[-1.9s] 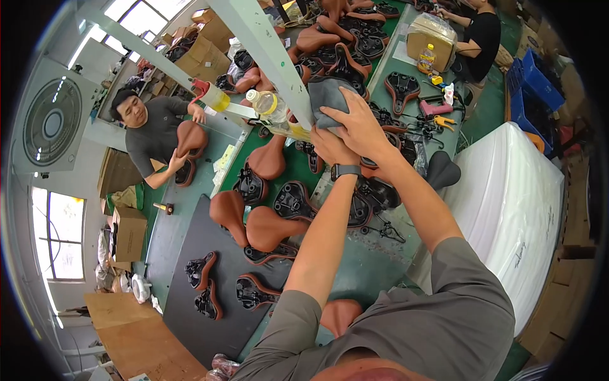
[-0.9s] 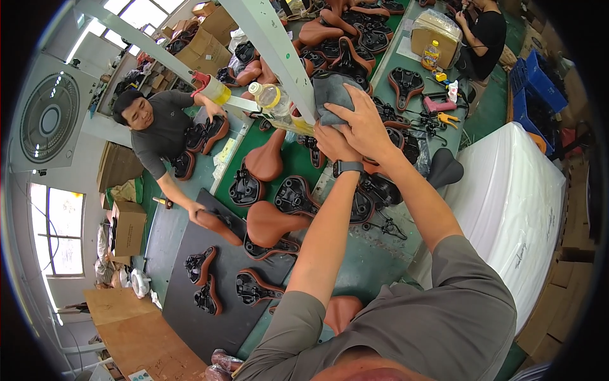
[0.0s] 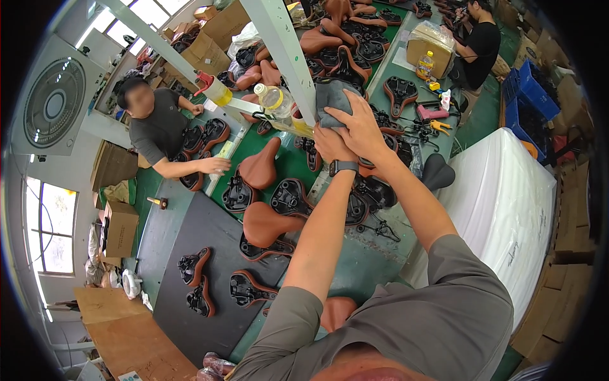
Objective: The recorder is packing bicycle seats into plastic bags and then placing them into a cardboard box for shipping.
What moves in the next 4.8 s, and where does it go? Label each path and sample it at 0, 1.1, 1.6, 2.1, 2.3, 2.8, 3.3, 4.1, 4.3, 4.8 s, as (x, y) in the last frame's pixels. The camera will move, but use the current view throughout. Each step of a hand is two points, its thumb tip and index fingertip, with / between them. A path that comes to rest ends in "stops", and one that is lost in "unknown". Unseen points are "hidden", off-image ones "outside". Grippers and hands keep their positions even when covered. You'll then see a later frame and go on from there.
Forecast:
grey wiping cloth: (332, 100) (342, 279) (323, 313) (328, 308) (331, 304) (333, 321) (334, 314) (338, 299) (331, 327) (321, 307)
brown bicycle seat: (338, 312) (329, 317) (329, 335) (329, 337) (331, 336) (329, 339) (331, 337) (340, 332) (334, 335) (328, 332)
left hand: (337, 123)/(323, 120) (350, 331)/(333, 323) (349, 347)/(338, 334) (348, 346)/(335, 334) (346, 348)/(334, 337) (344, 348)/(327, 339) (343, 344)/(330, 336) (346, 344)/(334, 336) (342, 346)/(331, 338) (335, 344)/(322, 335)
right hand: (340, 126)/(330, 109) (344, 270)/(341, 266) (330, 321)/(327, 313) (332, 316)/(336, 309) (332, 311)/(338, 305) (336, 332)/(337, 326) (332, 324)/(335, 318) (335, 299)/(340, 295) (334, 338)/(334, 332) (315, 302)/(316, 298)

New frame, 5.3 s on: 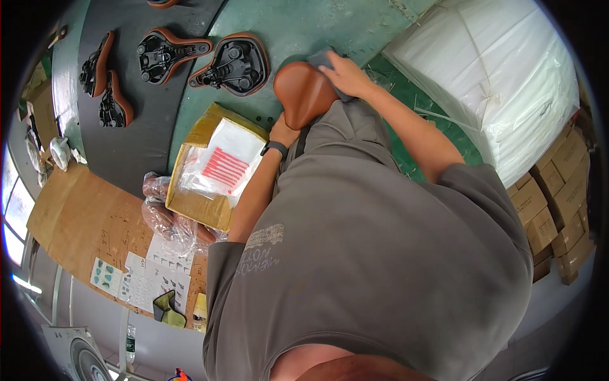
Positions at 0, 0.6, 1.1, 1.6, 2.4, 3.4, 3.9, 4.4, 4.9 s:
grey wiping cloth: (325, 63) (325, 61) (327, 63) (355, 78) (302, 32) (315, 63) (317, 52) outside outside
brown bicycle seat: (304, 92) (309, 96) (310, 96) (311, 93) (312, 81) (311, 94) (313, 89) (239, 109) (277, 151)
left hand: (301, 121)/(292, 110) (303, 123)/(293, 115) (303, 124)/(294, 116) (303, 122)/(294, 114) (315, 119)/(311, 100) (331, 125)/(317, 111) (338, 120)/(325, 105) (315, 160)/(257, 129) (318, 238)/(270, 250)
right hand: (319, 67)/(322, 58) (318, 62)/(321, 51) (324, 61)/(326, 51) (342, 70)/(341, 58) (302, 45)/(311, 38) (327, 80)/(326, 73) (322, 68)/(323, 58) (320, 43)/(312, 29) (335, 211)/(289, 181)

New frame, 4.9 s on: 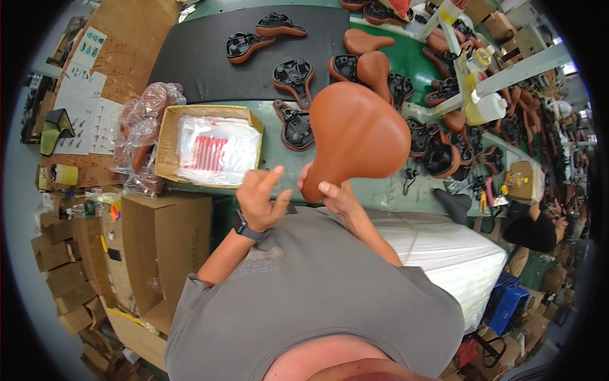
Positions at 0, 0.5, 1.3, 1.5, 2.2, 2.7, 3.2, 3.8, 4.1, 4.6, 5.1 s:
brown bicycle seat: (354, 135) (247, 121) (300, 186) (286, 182) (217, 154) (194, 65) (185, 90) stops
brown bicycle seat: (294, 79) (294, 79) (294, 79) (294, 79) (294, 79) (290, 77) (266, 65) (214, 105) (199, 131) (194, 150) (233, 160)
clear plastic bag: hidden hidden (219, 149) (214, 153) (171, 140) (192, 71) (184, 92) stops
left hand: (293, 193)/(278, 164) (297, 173)/(280, 103) (250, 148)/(250, 149) (231, 148)/(234, 149) (168, 142)/(172, 139) (187, 80)/(192, 85) (197, 110)/(195, 91) (185, 119)/(169, 70) (171, 117)/(175, 85) (169, 128)/(174, 115) (247, 153)/(244, 151)
right hand: (325, 182)/(308, 164) (268, 185)/(250, 168) (289, 200)/(302, 201) (281, 195)/(285, 196) (217, 172)/(234, 152) (277, 92)/(299, 77) (267, 66)/(247, 78) (223, 127)/(188, 138) (203, 151)/(179, 166) (203, 163)/(179, 180) (227, 203)/(244, 189)

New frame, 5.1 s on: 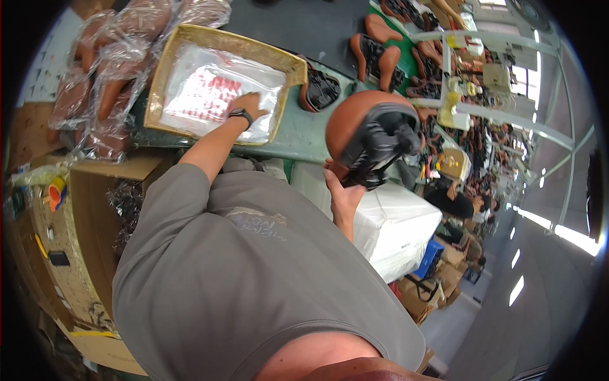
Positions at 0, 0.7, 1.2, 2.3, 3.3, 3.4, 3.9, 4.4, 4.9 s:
brown bicycle seat: (372, 136) (299, 97) (313, 65) outside stops
brown bicycle seat: (319, 90) hidden hidden (311, 111) (273, 91) (268, 86) (281, 89) (289, 31) (264, 36)
clear plastic bag: (219, 95) (206, 85) (226, 79) outside stops
clear plastic bag: hidden hidden hidden (212, 99) (205, 94) (204, 94) (225, 86) (275, 35) (258, 36)
left hand: (263, 106)/(257, 102) (231, 98)/(232, 97) (171, 77)/(177, 74) (248, 95)/(245, 91) (227, 107)/(230, 99) (228, 113)/(233, 104) (238, 55)/(243, 54) (249, 29)/(245, 31) outside
right hand: (324, 173)/(339, 159) (285, 135)/(284, 124) (308, 102)/(293, 91) (322, 134)/(337, 124) (274, 123)/(269, 110) (272, 120)/(265, 107) (303, 125)/(316, 83) (325, 45)/(329, 42) outside

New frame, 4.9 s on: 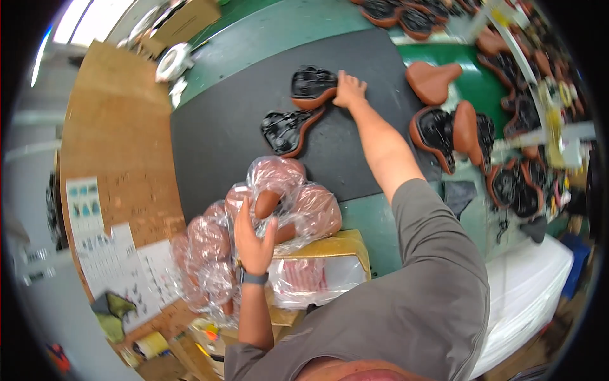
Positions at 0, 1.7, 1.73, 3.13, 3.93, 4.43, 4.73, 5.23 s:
brown bicycle seat: (314, 87) (425, 255) stops
brown bicycle seat: (433, 133) (437, 138) (435, 136) (455, 90) stops
brown bicycle seat: (465, 130) (472, 129) (470, 125) (488, 83) stops
brown bicycle seat: (484, 133) (494, 135) (493, 130) (510, 86) (510, 86) (510, 86) (510, 86) hidden
brown bicycle seat: (504, 184) (504, 184) (504, 184) (467, 130) hidden hidden hidden hidden
brown bicycle seat: (528, 197) (528, 197) (528, 197) (500, 125) hidden hidden hidden hidden
brown bicycle seat: hidden (530, 131) (530, 131) (530, 131) (524, 125) (525, 128) (532, 88) (536, 82)
brown bicycle seat: hidden (551, 185) (551, 185) (551, 185) (542, 183) (545, 183) (536, 127) (550, 119)
left hand: (273, 217)/(250, 196) (441, 149)/(421, 136) (441, 148)/(422, 134) (461, 132)/(457, 139) (510, 148)/(504, 123) (503, 151)/(494, 157) (495, 101)/(490, 113) (476, 114)/(471, 109)
right hand: (339, 96)/(350, 71) (481, 156)/(495, 140) (481, 153)/(496, 138) (530, 135)/(518, 129) (525, 196)/(541, 197) (534, 201)/(540, 199) (521, 143)/(517, 136) (538, 175)/(542, 170)

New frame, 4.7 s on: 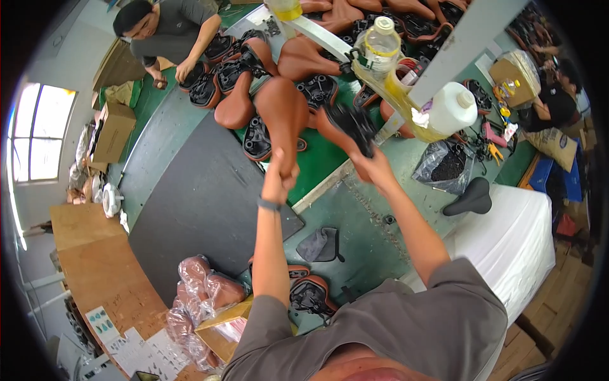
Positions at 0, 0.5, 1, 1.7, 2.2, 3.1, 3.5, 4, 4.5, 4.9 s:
brown bicycle seat: (282, 112) (305, 79) (305, 79) (305, 79) (305, 79) (305, 79) (305, 79) (305, 79) (305, 79) hidden
brown bicycle seat: (347, 130) (369, 99) (369, 99) (369, 99) (369, 99) (369, 99) (369, 99) (369, 99) (369, 99) hidden
brown bicycle seat: hidden (454, 121) (448, 125) (361, 204) (317, 197) (465, 68) (442, 28) (442, 28) hidden hidden
brown bicycle seat: hidden hidden hidden hidden (446, 31) (447, 56) (447, 56) (447, 56) hidden hidden
brown bicycle seat: (479, 96) (479, 96) (479, 96) (479, 96) (479, 96) (479, 96) (471, 94) (498, 13) hidden hidden
left hand: (277, 148)/(291, 155) (306, 146)/(304, 140) (399, 185)/(396, 176) (354, 230)/(359, 223) (321, 234)/(315, 215) (390, 247)/(391, 241) (335, 253)/(334, 248) (352, 261)/(349, 253) (356, 290)/(356, 280) (338, 324)/(336, 315)
right hand: (353, 153)/(359, 138) (433, 147)/(439, 135) (449, 145)/(468, 124) (424, 114)/(425, 113) (461, 42)/(454, 42) (470, 91)/(479, 83) (453, 105)/(471, 114) (499, 30)/(499, 36) (369, 271)/(371, 260) (352, 278)/(354, 269)

